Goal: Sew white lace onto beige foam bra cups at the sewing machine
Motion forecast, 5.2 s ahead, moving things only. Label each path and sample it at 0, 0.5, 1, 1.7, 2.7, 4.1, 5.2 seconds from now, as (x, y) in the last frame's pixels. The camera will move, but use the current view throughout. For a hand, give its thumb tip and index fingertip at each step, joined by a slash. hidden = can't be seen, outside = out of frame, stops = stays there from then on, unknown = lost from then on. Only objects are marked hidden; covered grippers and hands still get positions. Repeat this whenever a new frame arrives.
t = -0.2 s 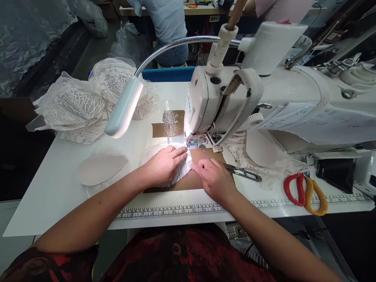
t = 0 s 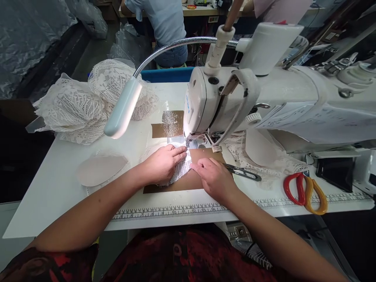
white lace-covered bra cup: (169, 163) (167, 146) (165, 140) (168, 152) (170, 162) (170, 155) (170, 148)
left hand: (173, 163)/(186, 153) (174, 149)/(186, 141) (175, 150)/(186, 146) (175, 152)/(178, 147) (183, 156)/(184, 152) (178, 154)/(183, 147) (183, 156)/(187, 152)
right hand: (204, 171)/(191, 167) (201, 160)/(188, 154) (199, 157)/(186, 149) (199, 155)/(188, 149) (197, 160)/(187, 157) (194, 167)/(188, 165) (197, 156)/(187, 150)

